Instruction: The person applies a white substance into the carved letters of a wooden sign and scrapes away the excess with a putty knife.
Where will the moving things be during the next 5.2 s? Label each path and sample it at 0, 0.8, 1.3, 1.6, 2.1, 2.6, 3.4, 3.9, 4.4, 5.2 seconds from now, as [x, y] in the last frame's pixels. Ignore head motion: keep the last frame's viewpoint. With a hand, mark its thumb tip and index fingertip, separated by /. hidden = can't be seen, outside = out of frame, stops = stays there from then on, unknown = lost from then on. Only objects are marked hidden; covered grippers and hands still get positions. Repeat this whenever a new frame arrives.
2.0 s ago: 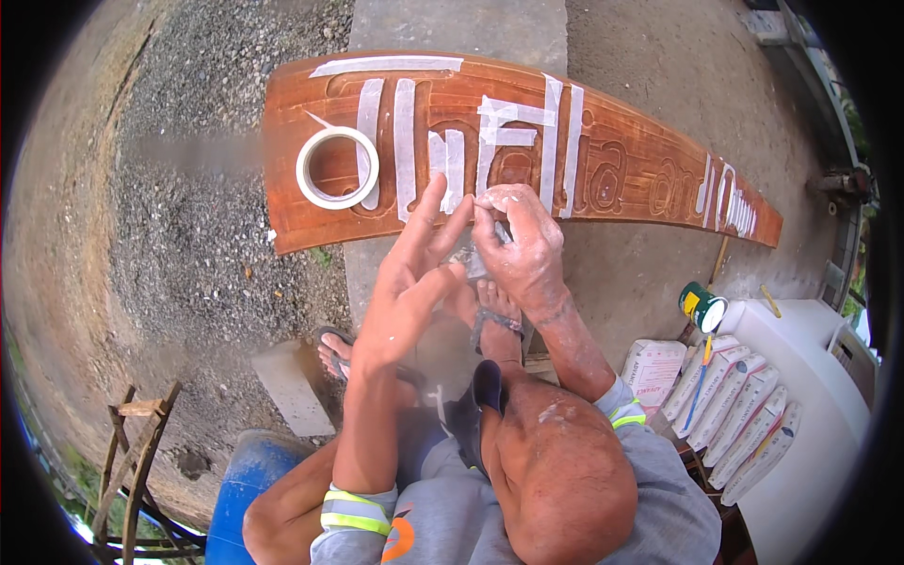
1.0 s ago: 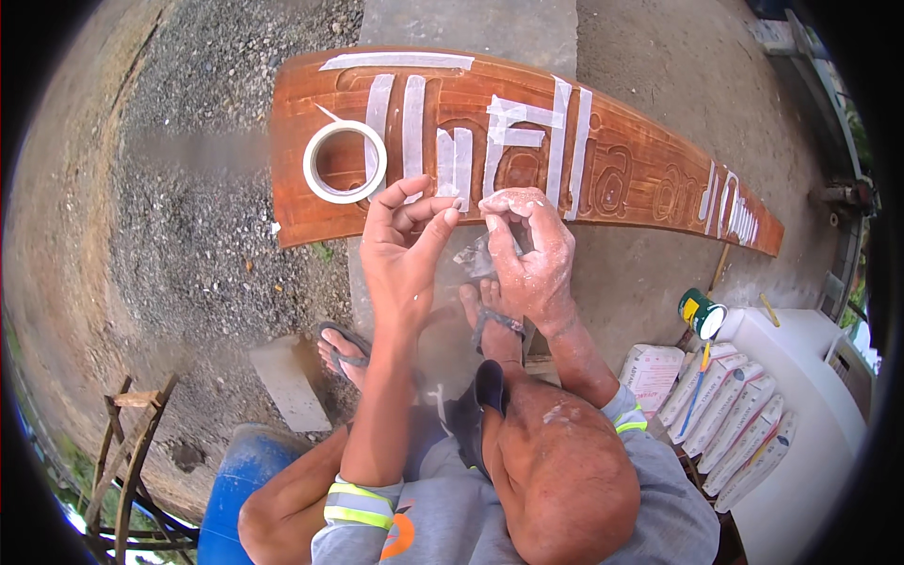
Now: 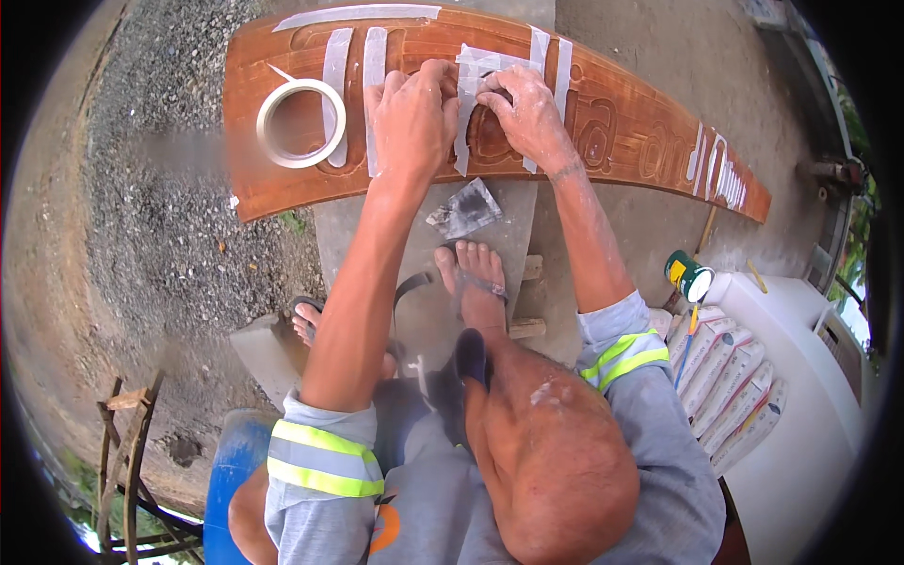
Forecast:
left hand: [455, 101]/[451, 74] [463, 94]/[446, 69] [462, 93]/[449, 72] [464, 94]/[443, 66] [467, 96]/[447, 68] [467, 95]/[449, 69] [468, 93]/[448, 70] [471, 93]/[446, 68] [468, 94]/[447, 68] [440, 114]/[426, 92]

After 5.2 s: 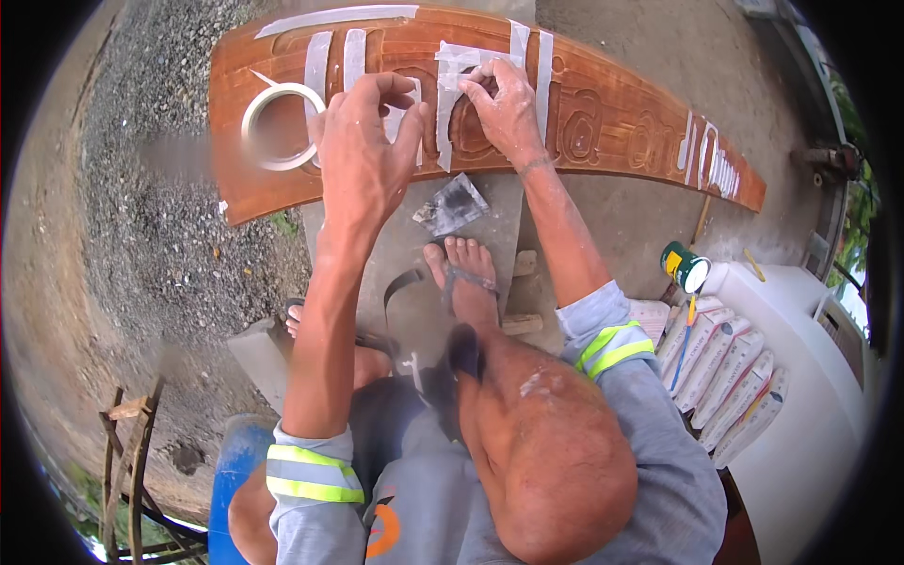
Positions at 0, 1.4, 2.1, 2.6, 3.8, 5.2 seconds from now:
metal putty knife blade: [453, 206] [453, 206] [449, 212] [500, 165] [528, 81] [518, 86]
left hand: [421, 110]/[407, 88] [202, 184]/[209, 176] [424, 195]/[441, 170] [483, 158]/[466, 129] [466, 91]/[485, 74] [487, 71]/[490, 70]
right hand: [465, 88]/[477, 85] [419, 111]/[444, 61] [460, 214]/[468, 198] [497, 208]/[498, 149] [519, 93]/[521, 89] [521, 100]/[524, 91]

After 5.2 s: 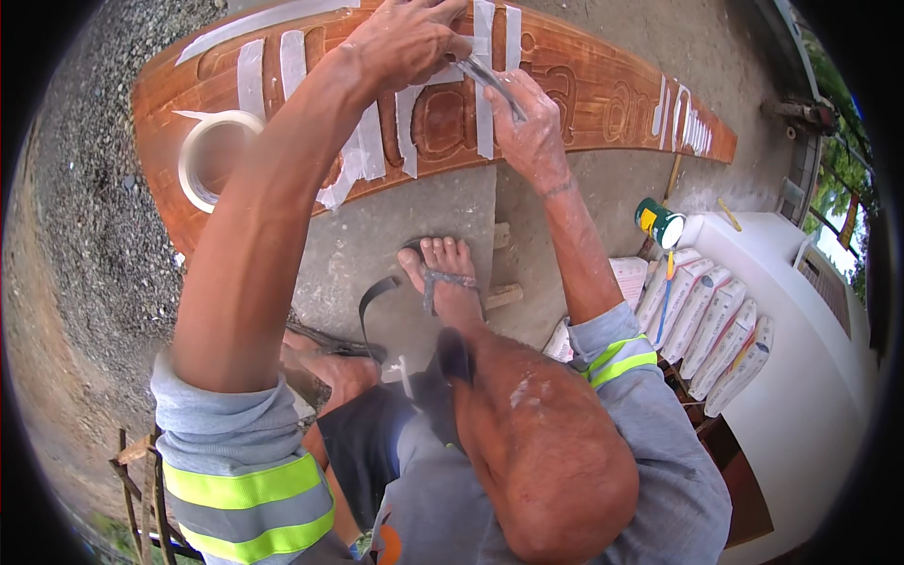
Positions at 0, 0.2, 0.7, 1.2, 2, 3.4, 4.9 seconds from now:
metal putty knife blade: [489, 85] [490, 82] [501, 85] [503, 89] [494, 86] [495, 103] [497, 97]
left hand: [448, 58]/[450, 56] [449, 56]/[451, 53] [445, 60]/[457, 58] [445, 62]/[457, 59] [451, 55]/[455, 54] [449, 60]/[448, 62] [434, 70]/[443, 59]
right hand: [489, 89]/[491, 78] [483, 92]/[490, 79] [485, 100]/[487, 103] [485, 99]/[485, 110] [478, 101]/[484, 108] stops

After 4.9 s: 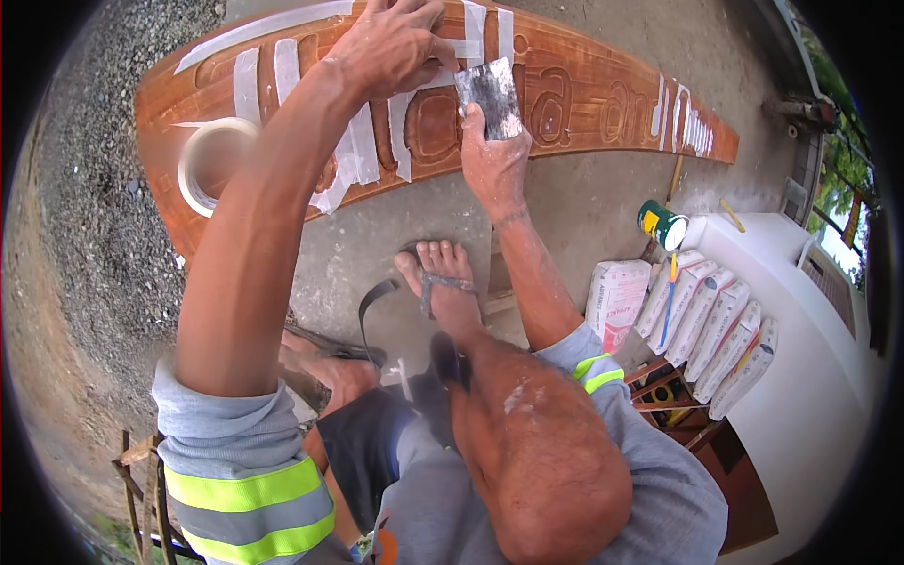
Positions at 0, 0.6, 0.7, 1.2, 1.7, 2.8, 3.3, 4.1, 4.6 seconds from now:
metal putty knife blade: [489, 99] [485, 109] [487, 108] [500, 90] [490, 83] [489, 80] [474, 97] [486, 85] [489, 84]
right hand: [471, 109]/[473, 115] [470, 119]/[474, 124] [475, 123]/[478, 125] [498, 96]/[497, 88] [491, 91]/[486, 78] [490, 89]/[488, 78] [479, 100]/[468, 84] [485, 96]/[484, 85] [488, 96]/[488, 88]

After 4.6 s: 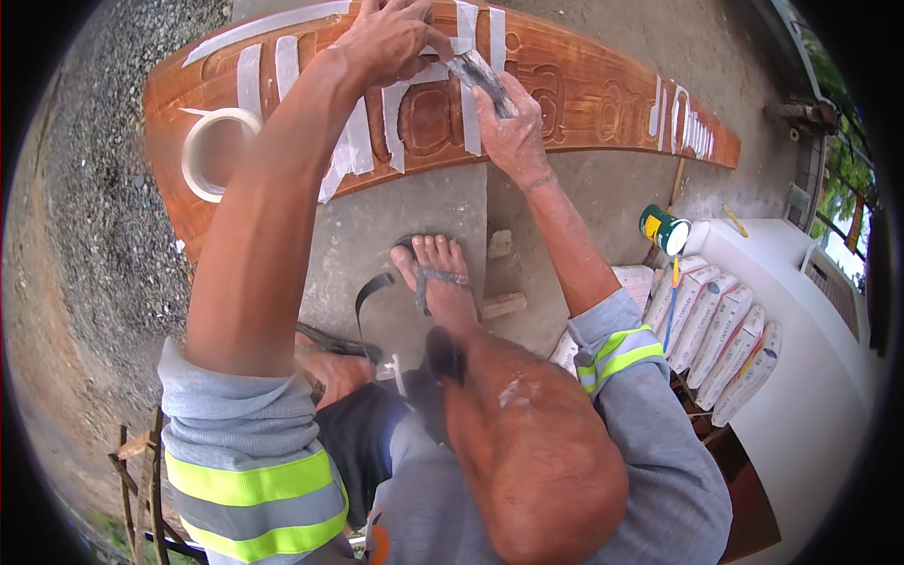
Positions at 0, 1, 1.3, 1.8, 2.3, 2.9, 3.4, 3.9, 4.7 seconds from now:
metal putty knife blade: [482, 82] [483, 93] [478, 90] [478, 97] [469, 94] [482, 97] [464, 92] [478, 95] [453, 188]
right hand: [480, 93]/[480, 86] [475, 101]/[479, 99] [473, 102]/[477, 97] [471, 109]/[475, 100] [468, 104]/[472, 91] [468, 109]/[475, 99] [455, 105]/[464, 107] [468, 104]/[475, 106] [453, 201]/[449, 144]

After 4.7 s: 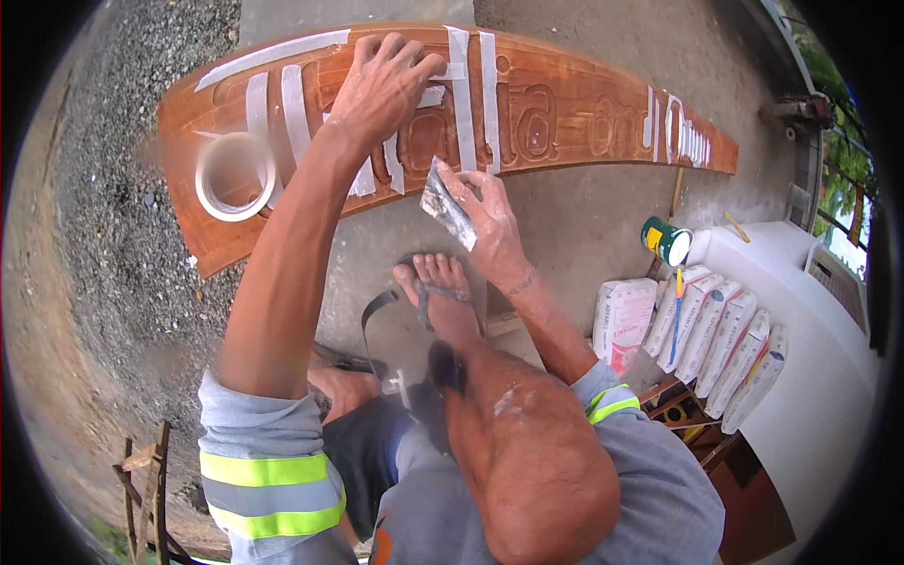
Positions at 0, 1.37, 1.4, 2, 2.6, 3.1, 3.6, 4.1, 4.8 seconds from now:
metal putty knife blade: [448, 206] [404, 225] stops
left hand: [421, 80]/[430, 70] [428, 89]/[408, 86] [428, 88]/[409, 86] [412, 108]/[425, 98] [418, 110]/[428, 93] [426, 116]/[420, 100] [406, 121]/[427, 85] [419, 121]/[433, 87] [367, 102]/[388, 53]
right hand: [450, 219]/[444, 164] [449, 96]/[453, 91] [451, 95]/[456, 90] [451, 94]/[438, 85] [448, 93]/[449, 86] [458, 105]/[457, 97] [451, 107]/[453, 103] [455, 118]/[461, 114] [457, 134]/[455, 113]

